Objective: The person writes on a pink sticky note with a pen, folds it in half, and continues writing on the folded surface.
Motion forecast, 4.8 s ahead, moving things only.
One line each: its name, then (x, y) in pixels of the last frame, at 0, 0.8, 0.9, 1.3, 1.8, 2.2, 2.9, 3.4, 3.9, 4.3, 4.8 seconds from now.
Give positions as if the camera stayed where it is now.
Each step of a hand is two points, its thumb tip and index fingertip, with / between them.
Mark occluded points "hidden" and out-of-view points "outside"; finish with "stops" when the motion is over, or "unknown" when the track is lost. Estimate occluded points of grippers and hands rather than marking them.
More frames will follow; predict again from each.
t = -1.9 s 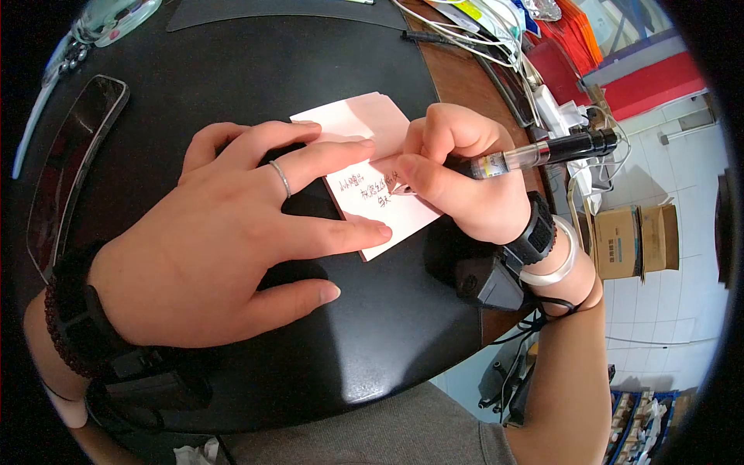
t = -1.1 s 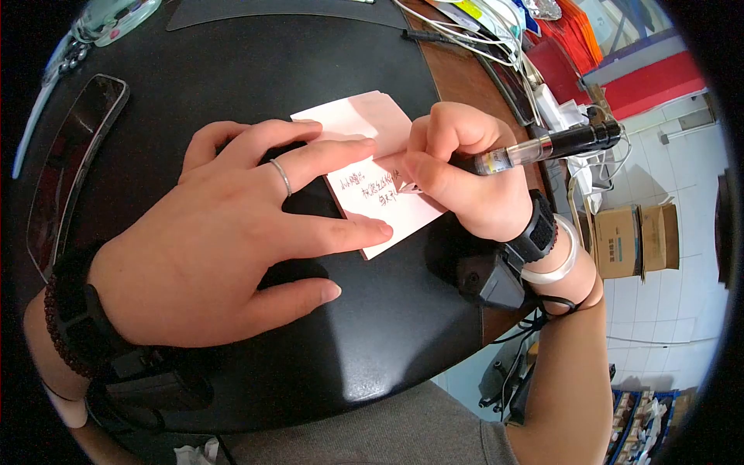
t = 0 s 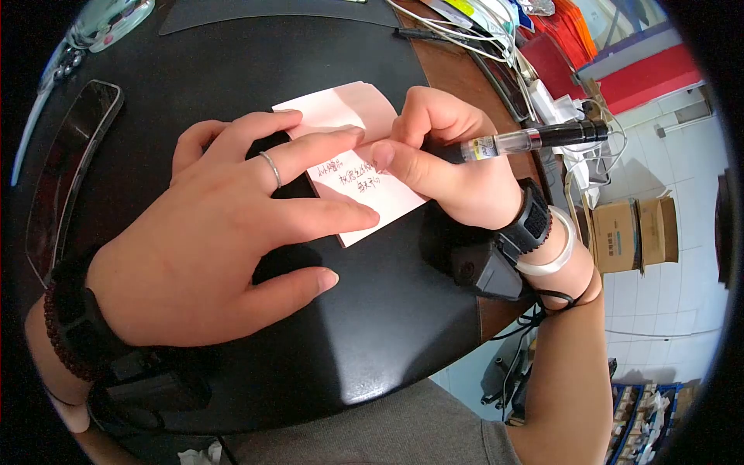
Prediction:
black and clear gel pen: (498, 145) (496, 145) (496, 146) (498, 144) (501, 141) (501, 139) (501, 139) (511, 128) (502, 145) (496, 150) (497, 149)
right hand: (375, 156)/(421, 164) (377, 157)/(423, 163) (377, 157)/(423, 163) (380, 154)/(425, 162) (381, 153)/(426, 159) (382, 150)/(427, 157) (384, 152)/(427, 156) (398, 133)/(436, 146) (382, 159)/(423, 166) (378, 162)/(423, 168) (378, 166)/(426, 170)

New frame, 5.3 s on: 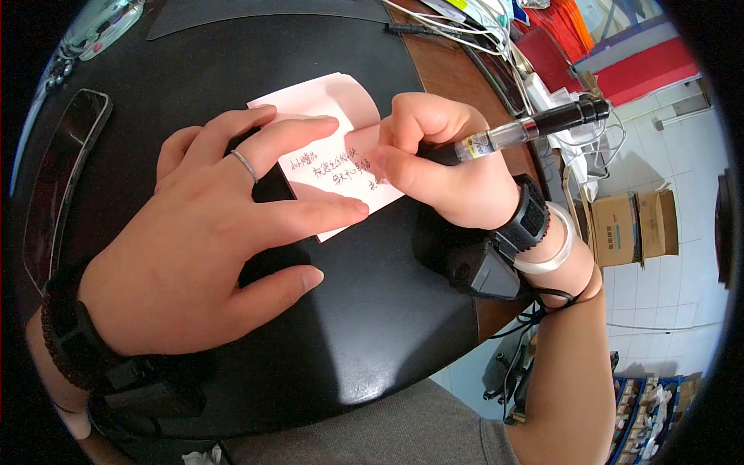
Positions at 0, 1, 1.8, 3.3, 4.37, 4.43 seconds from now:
pink sticky note pad: (329, 157) hidden (326, 156) (319, 147) (309, 145) (309, 145)
right hand: (371, 159)/(418, 162) (374, 152)/(422, 159) (376, 148)/(428, 156) (372, 136)/(425, 151) (362, 171)/(412, 172) (363, 173)/(411, 172)

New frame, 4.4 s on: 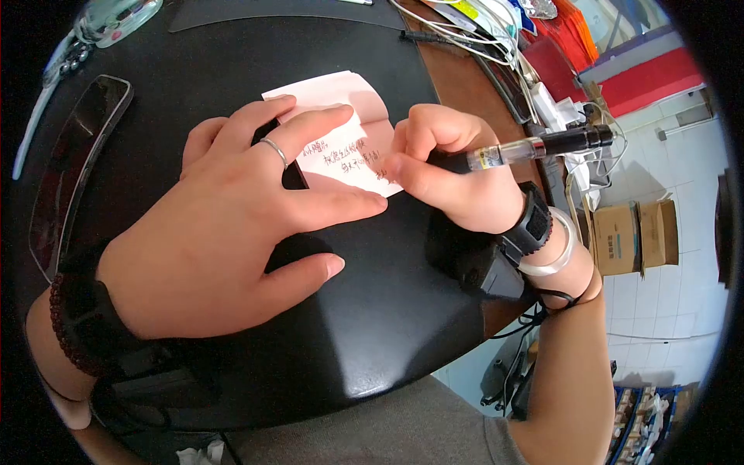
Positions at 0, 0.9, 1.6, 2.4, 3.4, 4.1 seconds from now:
black and clear gel pen: (502, 155) hidden (505, 148) (510, 137) (518, 113) (510, 120)
pink sticky note pad: (336, 143) (335, 142) (341, 144) (348, 145) (355, 143) (378, 158)

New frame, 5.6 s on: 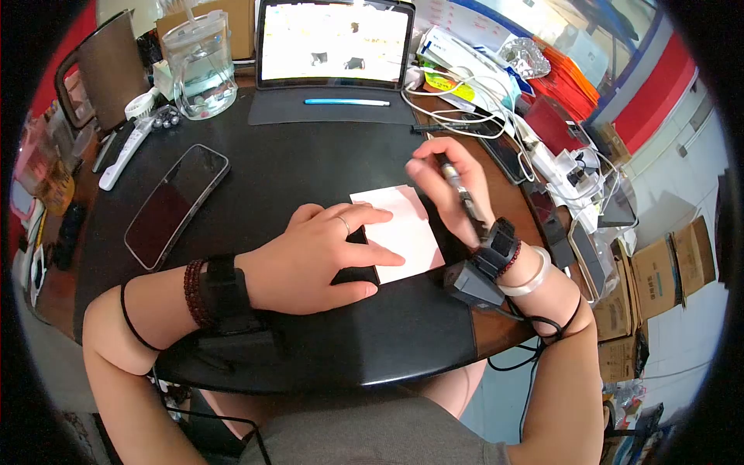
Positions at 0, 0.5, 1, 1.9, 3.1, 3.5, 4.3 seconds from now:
black and clear gel pen: (457, 186) (470, 204) (457, 213) (436, 213) (440, 213) stops
left hand: (362, 291)/(396, 266) (358, 301)/(397, 272) (352, 305)/(393, 276) stops
right hand: (414, 171)/(415, 162) (400, 209)/(409, 234) (381, 227)/(415, 230) (379, 222)/(409, 227) (383, 221)/(413, 225) (387, 218)/(413, 223) (389, 218)/(415, 222)

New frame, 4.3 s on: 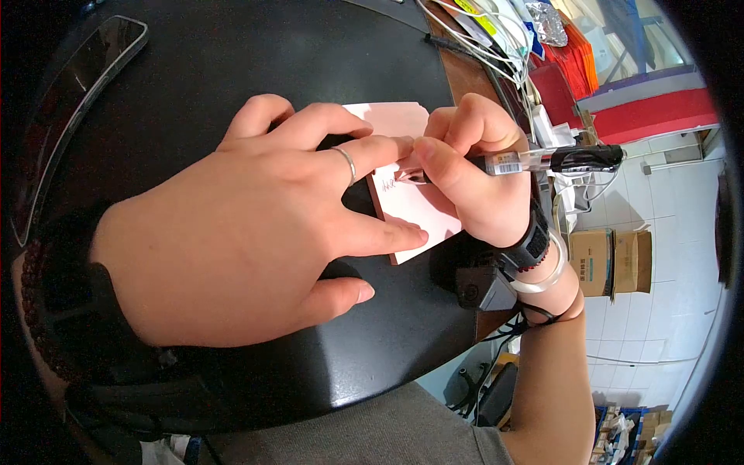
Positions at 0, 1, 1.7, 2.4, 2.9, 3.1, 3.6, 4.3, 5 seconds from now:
right hand: (415, 149)/(456, 166) (420, 147)/(458, 161) (415, 150)/(458, 168) (418, 164)/(458, 176) (414, 166)/(456, 177) (420, 170)/(460, 176) (419, 164)/(462, 175) stops

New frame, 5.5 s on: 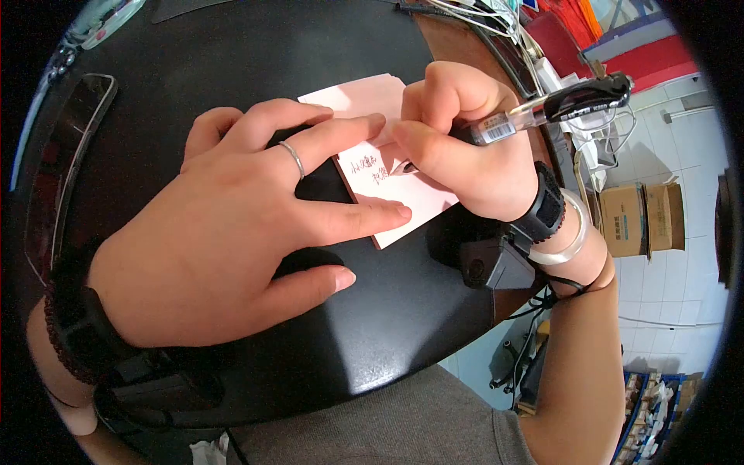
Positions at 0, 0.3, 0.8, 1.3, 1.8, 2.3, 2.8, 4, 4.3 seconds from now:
black and clear gel pen: (507, 124) (508, 124) (509, 122) (511, 118) (513, 114) (512, 115) (513, 113) stops

